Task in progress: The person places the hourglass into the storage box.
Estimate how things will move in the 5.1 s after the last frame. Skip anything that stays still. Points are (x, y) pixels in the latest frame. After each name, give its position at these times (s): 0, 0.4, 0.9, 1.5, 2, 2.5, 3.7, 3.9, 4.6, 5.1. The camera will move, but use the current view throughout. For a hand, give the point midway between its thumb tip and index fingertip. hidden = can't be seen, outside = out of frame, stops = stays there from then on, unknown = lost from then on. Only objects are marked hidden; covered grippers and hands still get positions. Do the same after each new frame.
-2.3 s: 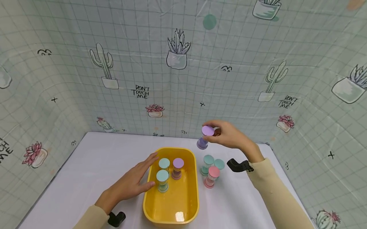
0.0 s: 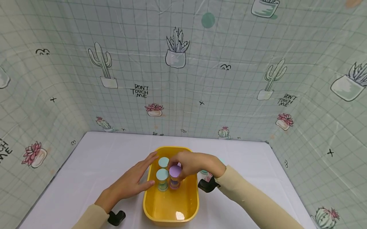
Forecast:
right hand: (175, 175) (175, 179) (176, 179) (174, 176) (172, 174) (174, 166) (222, 164) (221, 163) (215, 163) (218, 163)

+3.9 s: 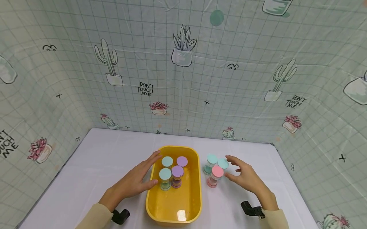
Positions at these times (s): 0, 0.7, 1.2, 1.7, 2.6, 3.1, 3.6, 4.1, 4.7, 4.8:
mint green hourglass: (222, 167) (222, 167) (224, 170) (230, 169) (237, 168) (224, 169) (208, 168) (186, 178) (169, 190) (168, 191)
right hand: (225, 165) (219, 164) (223, 164) (230, 163) (236, 162) (223, 164) (206, 165) (185, 174) (169, 189) (168, 191)

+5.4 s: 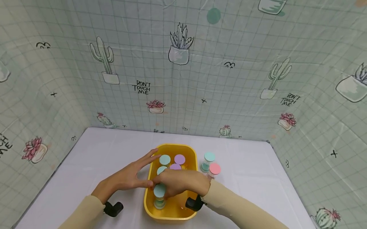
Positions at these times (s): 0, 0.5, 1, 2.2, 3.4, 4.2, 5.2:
pink hourglass: (213, 171) (213, 171) (213, 171) (213, 171) (214, 173) (213, 177) (229, 170)
right hand: (160, 193) (162, 188) (161, 186) (217, 165) (213, 170) (212, 175) (208, 162)

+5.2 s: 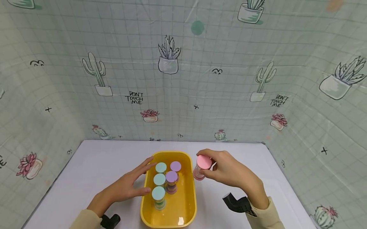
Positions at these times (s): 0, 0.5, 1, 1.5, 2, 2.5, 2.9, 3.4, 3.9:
pink hourglass: (202, 167) (184, 175) (175, 180) (173, 186) (172, 190) (172, 194) stops
right hand: (200, 166) (184, 172) (173, 181) (172, 186) (173, 188) (171, 192) stops

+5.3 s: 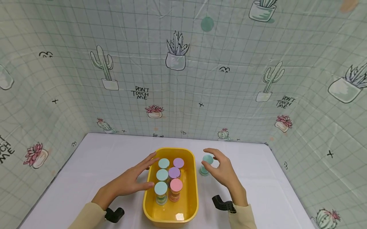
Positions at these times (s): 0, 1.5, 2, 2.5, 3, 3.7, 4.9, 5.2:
mint green hourglass: (206, 165) (206, 165) (207, 164) (206, 152) (194, 155) (178, 171) (170, 205) (171, 204)
right hand: (204, 156) (205, 158) (207, 158) (206, 148) (196, 151) (177, 169) (172, 206) (172, 207)

